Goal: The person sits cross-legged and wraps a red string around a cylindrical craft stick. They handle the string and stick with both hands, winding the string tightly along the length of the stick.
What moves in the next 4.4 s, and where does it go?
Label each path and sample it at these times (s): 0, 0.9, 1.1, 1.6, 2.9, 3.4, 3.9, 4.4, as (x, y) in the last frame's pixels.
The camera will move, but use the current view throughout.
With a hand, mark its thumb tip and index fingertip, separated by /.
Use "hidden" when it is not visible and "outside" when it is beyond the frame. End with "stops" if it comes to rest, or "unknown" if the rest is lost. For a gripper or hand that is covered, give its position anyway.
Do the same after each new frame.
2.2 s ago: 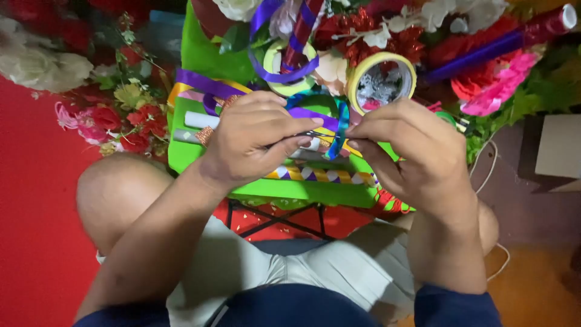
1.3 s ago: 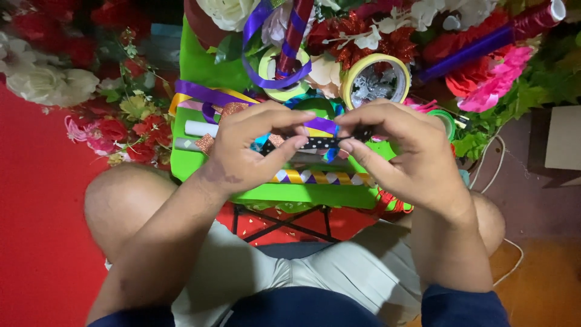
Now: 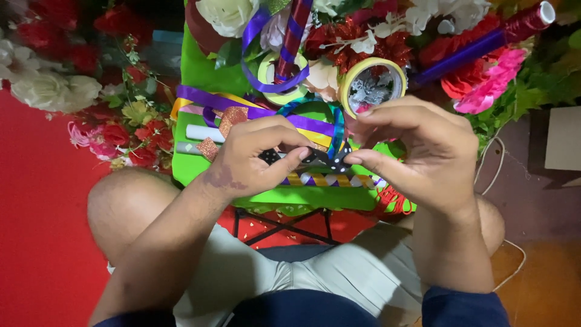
black polka-dot ribbon: (318, 157) (326, 153) (344, 155) (355, 131) (306, 142) (315, 155) stops
red string: (391, 197) (391, 197) (391, 197) (391, 197) (391, 197) (391, 197) (426, 181) (460, 188)
left hand: (308, 150)/(308, 148) (313, 159)/(310, 156) (321, 163)/(308, 165) (323, 169)/(325, 132) (290, 135)/(294, 101) (296, 136)/(301, 126) (294, 138)/(299, 132) (297, 140)/(305, 133)
right hand: (345, 161)/(363, 118) (360, 144)/(389, 103) (371, 148)/(417, 141) (342, 150)/(361, 128) (430, 192)/(436, 182) (460, 163)/(459, 153) (444, 156)/(443, 151) (466, 139)/(467, 136)

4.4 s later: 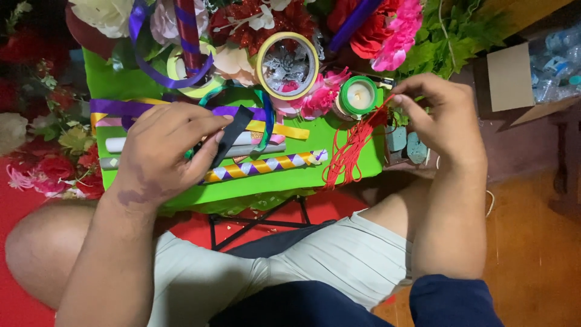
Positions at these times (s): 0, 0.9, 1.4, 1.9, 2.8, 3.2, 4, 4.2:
black polka-dot ribbon: (229, 138) (216, 142) stops
red string: (359, 141) (295, 138) (251, 98) (266, 137) (223, 125) (189, 112) (224, 127) (153, 85)
left hand: (219, 130)/(225, 122) (263, 142)/(271, 135) (118, 104)/(119, 99) (266, 157)/(273, 129) (201, 130)/(214, 122) (21, 98)/(27, 95) (197, 131)/(209, 133) (57, 101)/(94, 112)
right hand: (392, 97)/(392, 94) (313, 140)/(300, 125) (381, 98)/(386, 101) (276, 148)/(268, 138) (265, 163)/(255, 152) (336, 102)/(330, 103) (296, 128)/(284, 107) (331, 83)/(323, 81)

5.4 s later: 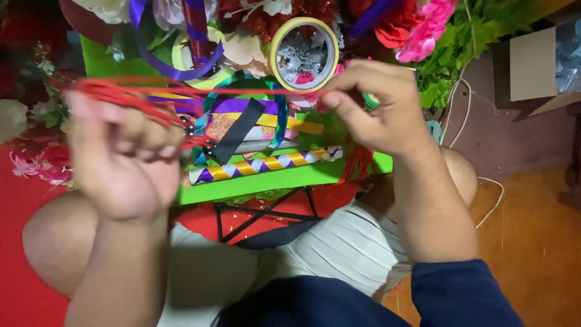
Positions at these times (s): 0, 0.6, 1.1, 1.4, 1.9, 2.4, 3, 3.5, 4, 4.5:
red string: (154, 98) (258, 126) (192, 100) (145, 82) (258, 126) (131, 79) (254, 145) (182, 111) (242, 136) (244, 130)
left hand: (91, 109)/(121, 113) (257, 138)/(273, 120) (156, 111)/(186, 137) (104, 98)/(129, 91) (251, 135)/(268, 152) (94, 106)/(118, 100) (250, 146)/(256, 167) (181, 131)/(217, 120) (228, 140)/(234, 144) (239, 138)/(253, 131)
right hand: (323, 94)/(323, 98) (274, 146)/(260, 140) (320, 86)/(320, 89) (314, 89)/(329, 95) (264, 149)/(275, 133) (347, 82)/(350, 97) (293, 147)/(303, 128) (276, 167)/(283, 152) (316, 123)/(323, 119) (267, 172)/(268, 169)

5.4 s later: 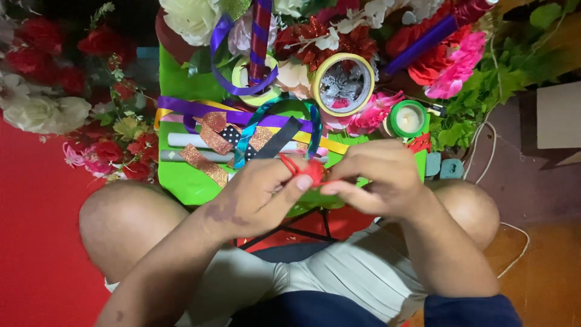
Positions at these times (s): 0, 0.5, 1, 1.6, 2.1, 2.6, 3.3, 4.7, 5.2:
red string: (309, 171) (309, 173) (282, 140) (357, 252) (428, 167) (410, 182) (389, 177) (411, 150) (450, 173)
left hand: (306, 176)/(309, 190) (290, 173)/(297, 188) (244, 148)/(251, 146) (297, 254)/(303, 259) (320, 219)/(310, 211) (337, 180)/(341, 170) (341, 168)/(346, 165) (345, 218)/(368, 203) (307, 183)/(309, 147)
right hand: (321, 181)/(327, 184) (438, 168)/(407, 178) (393, 126)/(390, 110) (410, 245)/(406, 237) (450, 184)/(449, 175) (432, 164)/(426, 148) (415, 168)/(408, 155) (435, 143)/(429, 133) (451, 169)/(452, 143)

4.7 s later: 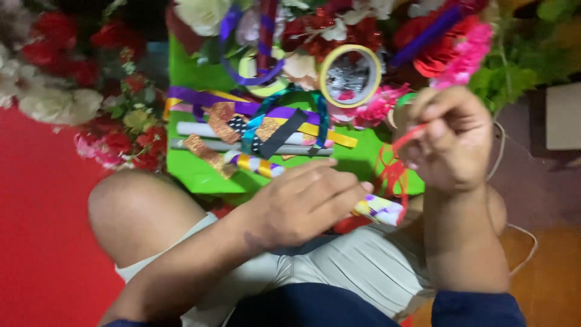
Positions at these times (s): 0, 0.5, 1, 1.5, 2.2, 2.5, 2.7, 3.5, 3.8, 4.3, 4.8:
black polka-dot ribbon: (276, 140) (276, 140) (276, 140) (276, 140) (276, 140) (276, 140) (276, 140) (276, 140) (276, 140) (255, 142) (228, 145)
red string: (410, 137) (448, 157) (455, 83) (348, 150) (351, 156) (338, 139) (306, 159) (130, 248) (99, 252) (109, 246) (133, 233)
purple, yellow and white ribbon-wrapped stick: hidden (201, 166) (197, 174) (214, 171) (220, 173) (217, 172) (190, 181) (69, 207) (55, 203) (44, 205) (32, 202)
teal satin ribbon: (294, 91) (294, 91) (294, 91) (294, 91) (294, 91) (294, 91) (294, 91) (294, 91) (294, 91) (294, 91) (253, 148)
copper glitter ribbon: (221, 128) (221, 128) (221, 128) (221, 128) (221, 128) (221, 128) (221, 128) (221, 128) (220, 132) (182, 126) (184, 115)
left hand: (345, 203)/(368, 189) (309, 169)/(310, 133) (285, 181)/(294, 160) (301, 168)/(304, 144) (306, 170)/(305, 132) (282, 168)/(289, 129) (293, 183)/(275, 127) (100, 241)/(126, 229) (63, 248)/(95, 234) (80, 240)/(106, 227) (108, 226)/(130, 218)
right hand: (434, 129)/(428, 120) (449, 153)/(449, 127) (443, 102)/(457, 88) (309, 177)/(320, 130) (321, 159)/(326, 135) (353, 152)/(330, 125) (315, 163)/(301, 149) (243, 175)/(240, 168) (225, 176)/(237, 176) (208, 126)/(213, 131) (264, 135)/(239, 133)

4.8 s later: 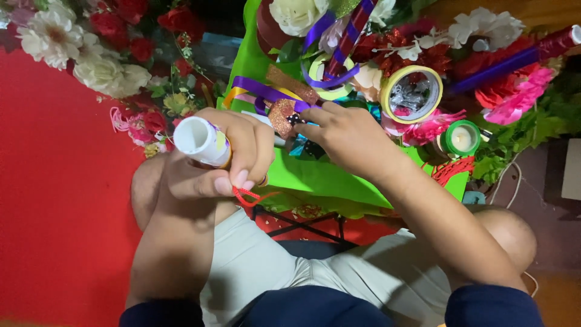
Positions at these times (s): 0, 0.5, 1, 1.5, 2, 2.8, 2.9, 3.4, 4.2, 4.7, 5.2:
black polka-dot ribbon: (304, 136) (312, 141) (307, 140) (317, 120) stops
red string: (249, 197) (254, 194) (262, 194) (312, 177) (360, 161) (380, 161) (379, 160) (386, 159) (378, 161) (382, 160) (372, 160)
purple, yellow and white ribbon-wrapped stick: (216, 148) (221, 146) (231, 147) (273, 150) (329, 152) (316, 165) (313, 163) (307, 163) (291, 149) (294, 151) (289, 148)
teal satin ribbon: (304, 145) (301, 87) (324, 88) stops
left hand: (238, 185)/(241, 183) (243, 184)/(246, 179) (250, 183)/(252, 179) (310, 170)/(306, 174) (359, 162)/(351, 150) (371, 167)/(373, 139) (375, 163)/(376, 141) (371, 163)/(372, 143) (368, 160)/(360, 141) (373, 159)/(373, 139) (370, 164)/(366, 129)
right hand: (320, 135)/(296, 129) (326, 87)/(306, 64) (324, 155)/(321, 139) (320, 164)/(316, 150) (362, 165)/(364, 165) (396, 152)/(390, 153) (394, 153)/(390, 154) (388, 158)/(384, 141) (378, 160)/(382, 144) (384, 158)/(387, 141) (377, 158)/(381, 144)

